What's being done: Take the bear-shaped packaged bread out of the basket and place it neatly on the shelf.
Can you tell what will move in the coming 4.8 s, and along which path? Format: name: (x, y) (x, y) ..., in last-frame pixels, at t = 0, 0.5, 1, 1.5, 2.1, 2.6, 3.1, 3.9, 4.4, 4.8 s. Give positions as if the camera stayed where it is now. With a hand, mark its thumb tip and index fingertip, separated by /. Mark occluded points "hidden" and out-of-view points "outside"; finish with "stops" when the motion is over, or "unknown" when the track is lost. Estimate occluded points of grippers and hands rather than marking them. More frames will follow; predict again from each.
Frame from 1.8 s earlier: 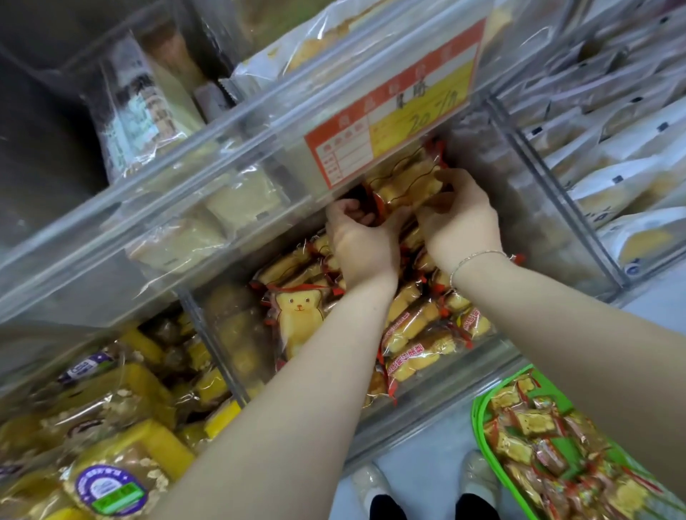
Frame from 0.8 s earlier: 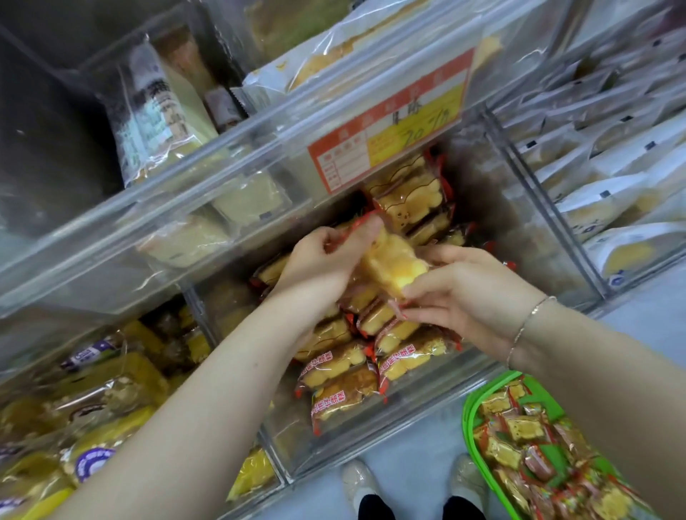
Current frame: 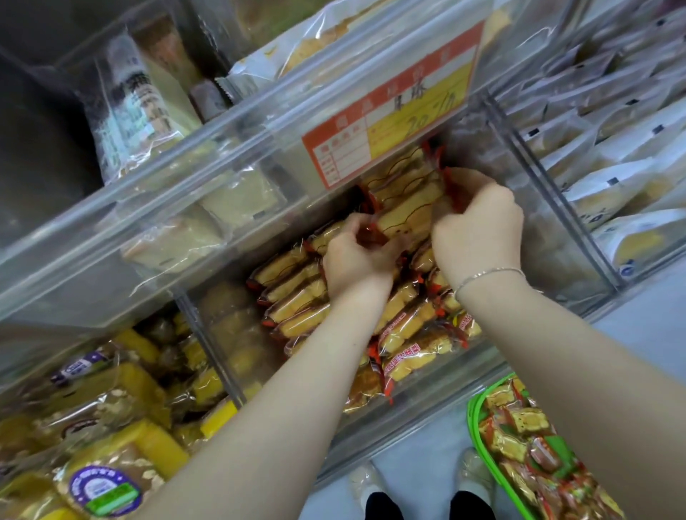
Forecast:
left hand: (411, 227)/(385, 214) (421, 223)/(365, 190) (419, 226)/(363, 194) outside (534, 460)/(544, 441) (550, 434)/(539, 414) (536, 444)/(536, 411) outside (471, 378)/(553, 327) unknown
right hand: (446, 196)/(446, 156) (437, 199)/(444, 154) (449, 220)/(441, 149) outside (586, 500)/(602, 481) (585, 469)/(604, 462) (578, 472)/(608, 466) unknown

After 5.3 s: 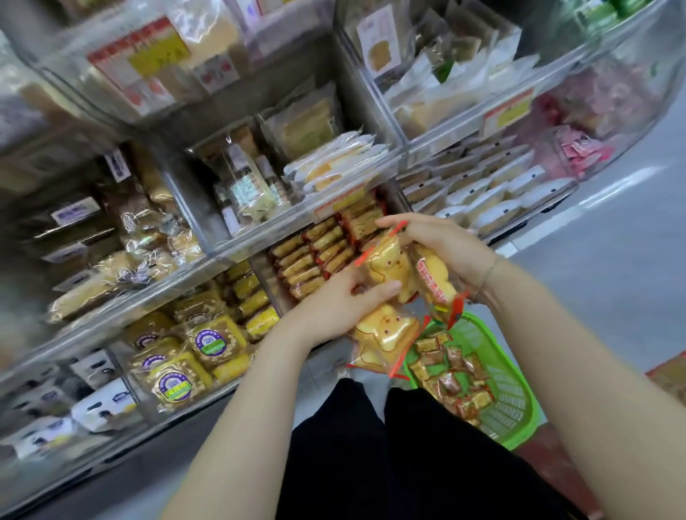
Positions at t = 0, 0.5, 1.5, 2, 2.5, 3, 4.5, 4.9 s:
bear-shaped bread packet: (388, 263) (377, 220) (353, 241) (357, 238) (360, 236) (368, 228) (374, 228) (374, 228)
bear-shaped bread packet: (434, 279) (438, 269) (401, 223) (365, 243) (370, 246) (374, 243) stops
bear-shaped bread packet: (384, 327) (367, 294) (344, 283) (345, 277) (348, 281) (350, 282) (360, 246) (388, 257)
bear-shaped bread packet: (381, 356) (366, 322) (348, 312) (345, 298) hidden hidden (347, 286) (347, 286)
left hand: (403, 278)/(398, 289) (376, 248)/(373, 266) (353, 247)/(351, 256) (348, 254)/(334, 254) (352, 252)/(344, 239) (358, 239)/(350, 229) (368, 253)/(366, 238) (384, 279)/(378, 255)
right hand: (398, 240)/(372, 227) (399, 225)/(403, 218) (412, 235)/(419, 218) (372, 253)/(375, 238) (385, 249)/(380, 231) (379, 248)/(388, 242) (384, 262)/(403, 237) (391, 252)/(403, 243)

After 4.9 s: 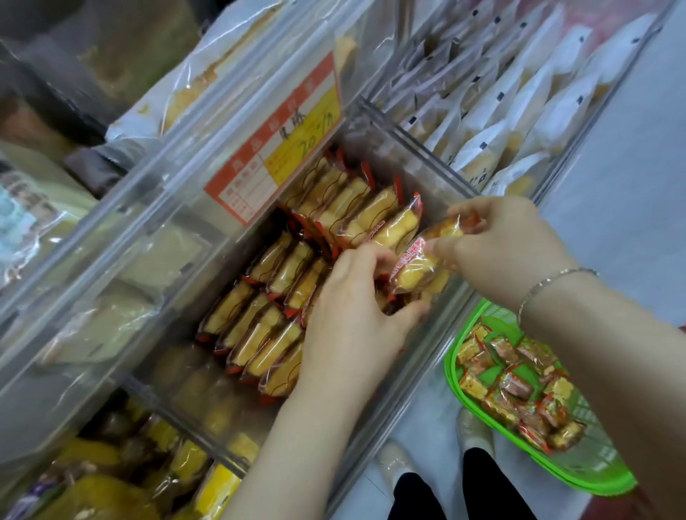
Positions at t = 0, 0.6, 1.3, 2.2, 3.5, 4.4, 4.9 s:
bear-shaped bread packet: (427, 255) (407, 256) (411, 256) (408, 249) stops
bear-shaped bread packet: (370, 347) (370, 347) (360, 329) (434, 321) (426, 271) (420, 277) (429, 269)
left hand: (435, 302)/(405, 259) (377, 300)/(385, 220) (375, 353)/(349, 282) (446, 354)/(409, 276) (387, 280)/(382, 297) (433, 291)/(389, 287) (570, 355)/(585, 358)
right hand: (424, 244)/(435, 219) (406, 247)/(417, 261) (433, 245)/(427, 240) (445, 325)/(443, 303) (460, 243)/(438, 225) (452, 250)/(423, 224) (656, 327)/(634, 316)

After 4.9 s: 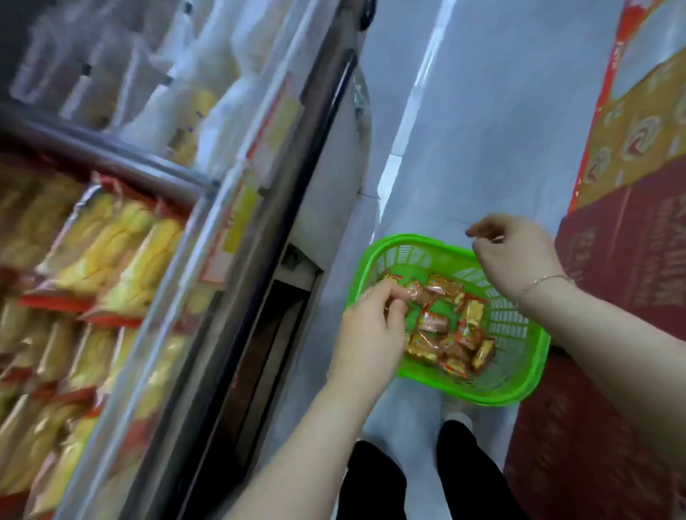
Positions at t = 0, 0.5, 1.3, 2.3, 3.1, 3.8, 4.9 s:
bear-shaped bread packet: hidden hidden (467, 319) hidden hidden outside outside
bear-shaped bread packet: hidden hidden (417, 356) outside outside outside hidden
left hand: (398, 301)/(411, 299) (435, 353)/(424, 323) (433, 345)/(413, 335) outside outside outside (97, 375)/(76, 374)
right hand: (479, 240)/(461, 234) (452, 348)/(455, 327) (455, 319)/(466, 307) (45, 311)/(84, 266) outside outside (62, 321)/(25, 299)

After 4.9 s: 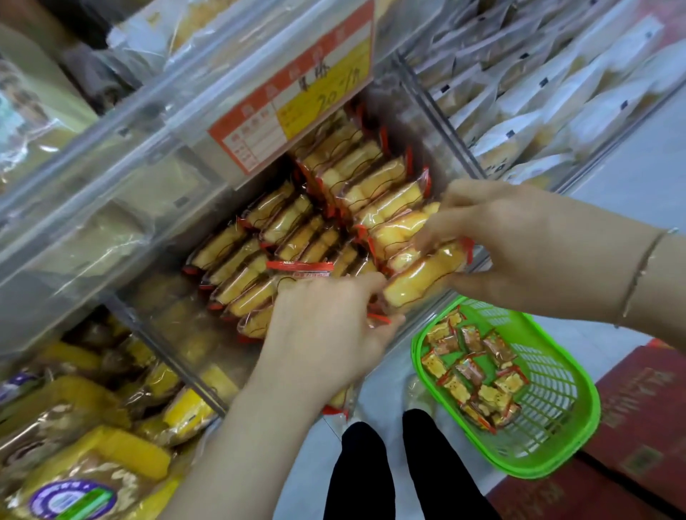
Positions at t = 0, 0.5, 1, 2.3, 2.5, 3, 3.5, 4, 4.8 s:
bear-shaped bread packet: (424, 274) (438, 268) (432, 272) (430, 281) stops
bear-shaped bread packet: hidden (355, 351) (377, 355) (378, 320) (385, 311) (371, 305) (316, 261) (339, 273) (376, 280)
bear-shaped bread packet: (298, 281) (291, 292) (295, 306) (286, 306) (289, 305) (296, 310) (303, 315) (304, 318) (287, 293)
left hand: (407, 314)/(380, 302) (423, 282)/(385, 272) (436, 277)/(400, 300) (393, 220)/(379, 275) (395, 217)/(379, 267) (377, 205)/(353, 234) (309, 165)/(320, 196) (343, 186)/(345, 204) (379, 190)/(368, 222)

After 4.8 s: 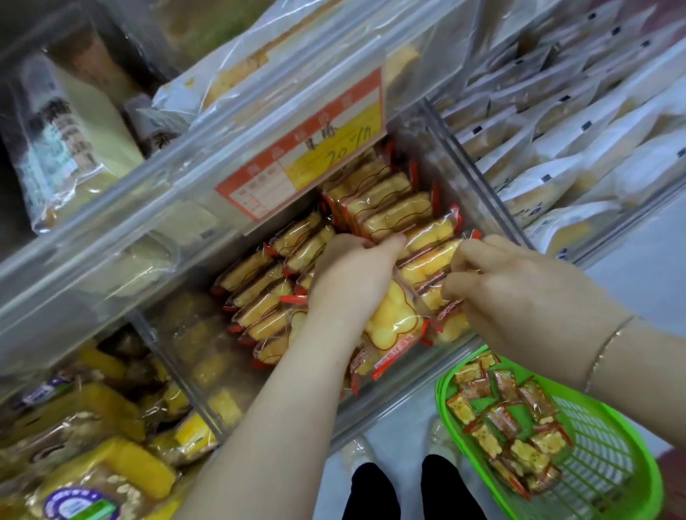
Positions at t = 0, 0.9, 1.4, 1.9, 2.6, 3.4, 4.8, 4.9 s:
bear-shaped bread packet: (392, 319) (316, 302) (260, 252) (287, 223) (291, 233) (302, 257) hidden hidden
bear-shaped bread packet: (299, 327) (303, 369) (294, 361) (309, 334) (279, 238) (318, 279) hidden hidden
left hand: (402, 228)/(389, 259) (242, 230)/(280, 261) (257, 254)/(239, 252) (281, 227)/(257, 237) (280, 255)/(255, 244) (388, 321)/(395, 314) (507, 408)/(511, 386) (503, 401)/(511, 376)
right hand: (463, 296)/(440, 293) (297, 321)/(313, 280) (313, 309)/(332, 291) (339, 299)/(350, 286) (293, 230)/(321, 225) (435, 311)/(423, 304) (541, 430)/(557, 419) (541, 418)/(555, 406)

